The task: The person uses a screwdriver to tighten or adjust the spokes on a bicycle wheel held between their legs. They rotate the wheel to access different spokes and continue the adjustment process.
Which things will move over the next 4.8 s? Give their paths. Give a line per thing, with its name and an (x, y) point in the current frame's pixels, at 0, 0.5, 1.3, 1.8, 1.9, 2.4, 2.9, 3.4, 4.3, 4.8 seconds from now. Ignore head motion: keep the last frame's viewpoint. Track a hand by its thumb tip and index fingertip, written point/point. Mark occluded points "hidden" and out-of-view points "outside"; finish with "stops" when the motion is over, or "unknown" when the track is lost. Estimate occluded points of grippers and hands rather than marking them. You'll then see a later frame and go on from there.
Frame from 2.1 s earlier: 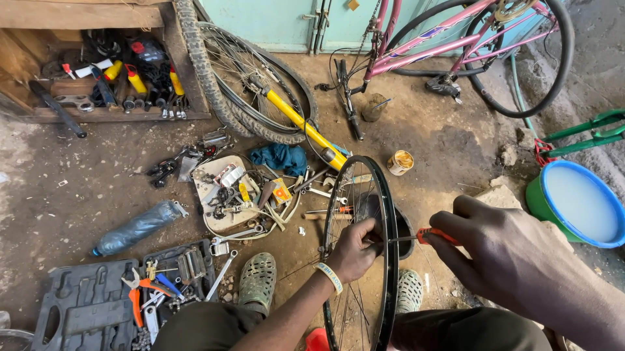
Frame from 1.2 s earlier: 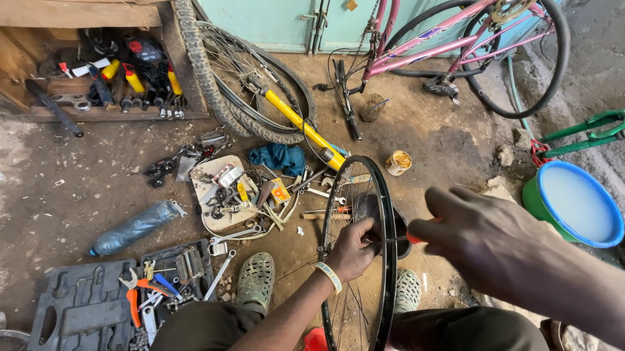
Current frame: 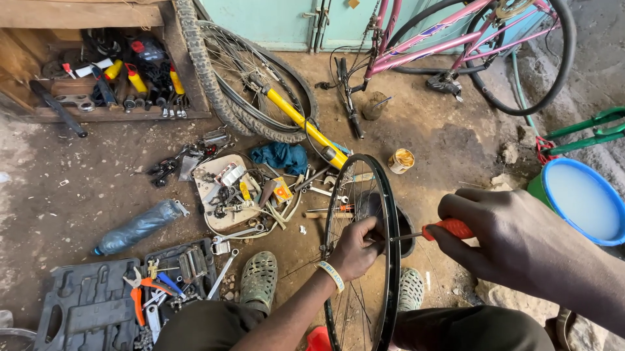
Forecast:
orange-handled screwdriver: (433, 232) (428, 231) (426, 232) (424, 233) (419, 231) (425, 231) (426, 230) (423, 232) stops
right hand: (431, 236)/(454, 232) (424, 234)/(449, 232) (422, 236)/(451, 235) (420, 241)/(455, 238) (442, 241)/(424, 235) (438, 237)/(431, 223) (430, 237)/(442, 231) (430, 241)/(425, 230) (442, 234)/(423, 233) (426, 250)/(420, 220)

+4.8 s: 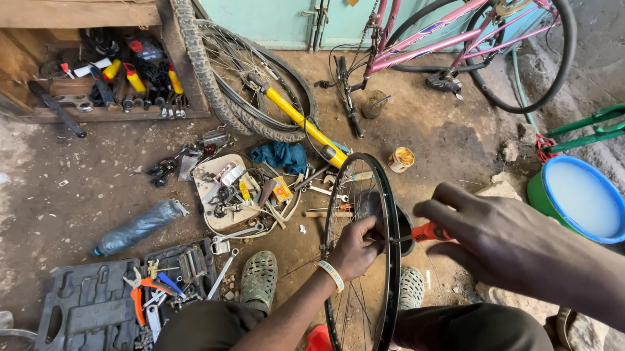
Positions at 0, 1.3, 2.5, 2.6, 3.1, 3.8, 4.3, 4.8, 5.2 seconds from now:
orange-handled screwdriver: (422, 233) (438, 251) (438, 248) (437, 247) (415, 242) (419, 237) (443, 248) (425, 242) (440, 250)
left hand: (381, 247)/(387, 241) (390, 246)/(390, 241) (386, 237)/(388, 237) (388, 238)/(388, 237) (392, 239)/(393, 237) stops
right hand: (426, 249)/(420, 219) (404, 247)/(401, 245) (404, 241)/(407, 237) (405, 243)/(403, 236) (403, 240)/(406, 237) (407, 241)/(413, 239) (409, 236)/(421, 242) (408, 237)/(417, 244) (415, 243)/(415, 245)

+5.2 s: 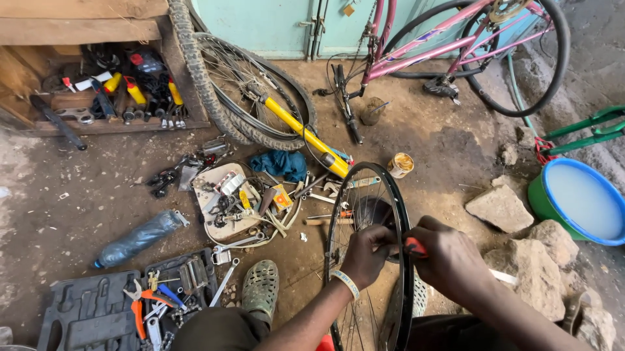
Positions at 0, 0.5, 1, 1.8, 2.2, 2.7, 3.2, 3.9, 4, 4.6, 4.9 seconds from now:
black spoked bicycle wheel without tire: (369, 273) (368, 272) (368, 272) (374, 274) (376, 275) stops
orange-handled screwdriver: (442, 257) (447, 260) (444, 261) (445, 257) (451, 261) (452, 259) (444, 258) (447, 267) (447, 262) (443, 268) (447, 238)
left hand: (398, 248)/(399, 247) (397, 248)/(400, 247) (391, 248)/(394, 248) (391, 250)/(395, 251) (391, 249)/(393, 251) (395, 249)/(389, 253) (387, 253)/(394, 249) (385, 253)/(388, 252) (388, 245)/(390, 247) (390, 250)/(391, 250) (385, 253)/(390, 252)
right hand: (416, 251)/(417, 253) (405, 252)/(416, 249) (413, 253)/(403, 237) (411, 245)/(415, 247) (416, 247)/(414, 249) (419, 251)/(411, 251) (416, 247)/(401, 237) (406, 244)/(410, 249) (408, 260)/(400, 253) (402, 261)/(408, 248) (422, 231)/(425, 224)

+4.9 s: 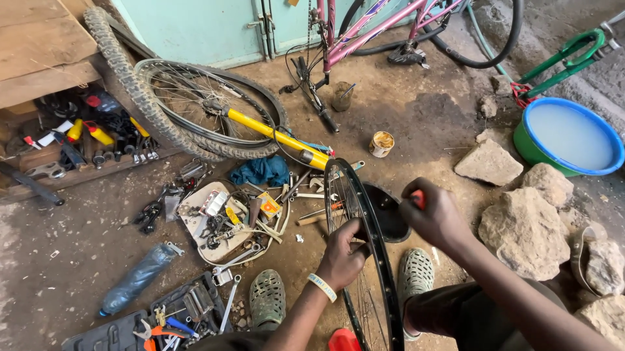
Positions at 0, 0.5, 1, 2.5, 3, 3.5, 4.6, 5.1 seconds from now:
black spoked bicycle wheel without tire: (363, 268) (363, 243) (364, 239) (361, 238) (351, 239) (350, 233) (353, 229) (349, 226)
orange-handled screwdriver: (424, 213) (394, 281) (411, 210) (407, 212) (394, 218) (392, 209) (387, 214) (383, 223)
left hand: (367, 241)/(371, 239) (366, 242)/(370, 247) (365, 246)/(368, 248) (365, 280)/(371, 285) (350, 221)/(343, 214) (363, 208)/(365, 218) (364, 219)/(362, 214) (358, 221)/(363, 212)
right hand: (398, 211)/(400, 203) (389, 257)/(385, 256) (406, 182)/(406, 180) (377, 188)/(388, 205) (363, 192)/(379, 209) (363, 194)/(378, 208) (359, 197)/(370, 212) (371, 182)/(366, 202)

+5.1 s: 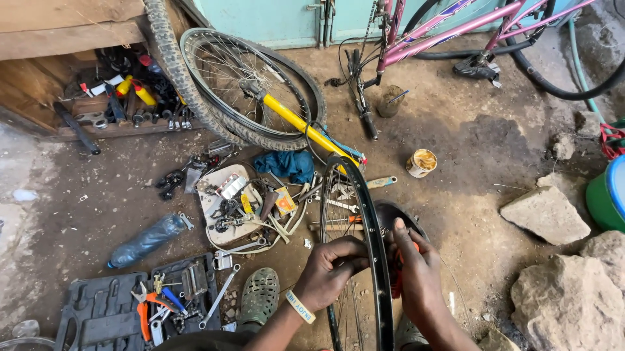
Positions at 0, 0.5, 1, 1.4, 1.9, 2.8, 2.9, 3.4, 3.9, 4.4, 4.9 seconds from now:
black spoked bicycle wheel without tire: (357, 267) (359, 270) (358, 275) (359, 274) (360, 274) (349, 290) (344, 299) (332, 306) (330, 307) (332, 311) (332, 312)
orange-handled screwdriver: (398, 275) (404, 264) (401, 265) (405, 264) (402, 266) (435, 314) (414, 321) (370, 326) (375, 307) (386, 313) (394, 317)
left hand: (370, 263)/(378, 256) (370, 273)/(372, 273) (377, 277)/(371, 271) (376, 273)/(380, 275) (368, 278)/(369, 277) (370, 287)/(374, 281) (374, 309)/(373, 295) (361, 310)/(357, 296) (358, 310)/(359, 292) (359, 313)/(354, 298) (360, 312)/(354, 298)
right hand: (397, 222)/(385, 244) (379, 235)/(380, 258) (376, 233)/(379, 263) (381, 232)/(391, 263) (375, 235)/(383, 264) (558, 312)/(502, 335) (516, 329)/(470, 345) (444, 302)/(410, 349) (405, 262)/(388, 289) (384, 325)/(408, 318) (397, 330)/(432, 334)

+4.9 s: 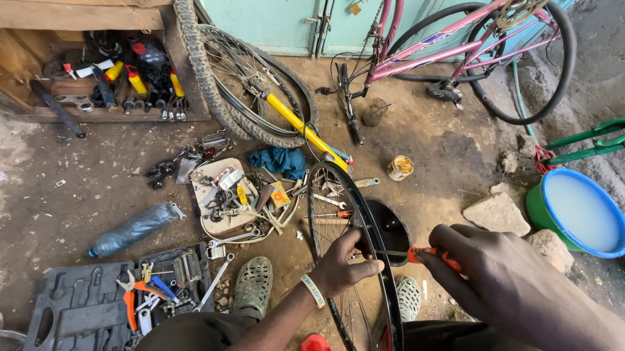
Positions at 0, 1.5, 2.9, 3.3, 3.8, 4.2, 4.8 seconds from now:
right hand: (421, 263)/(446, 265) (410, 249)/(431, 254) (415, 260)/(412, 234) (422, 263)/(420, 250) (420, 271)/(419, 231) (419, 261)/(441, 233) (419, 275)/(429, 222)

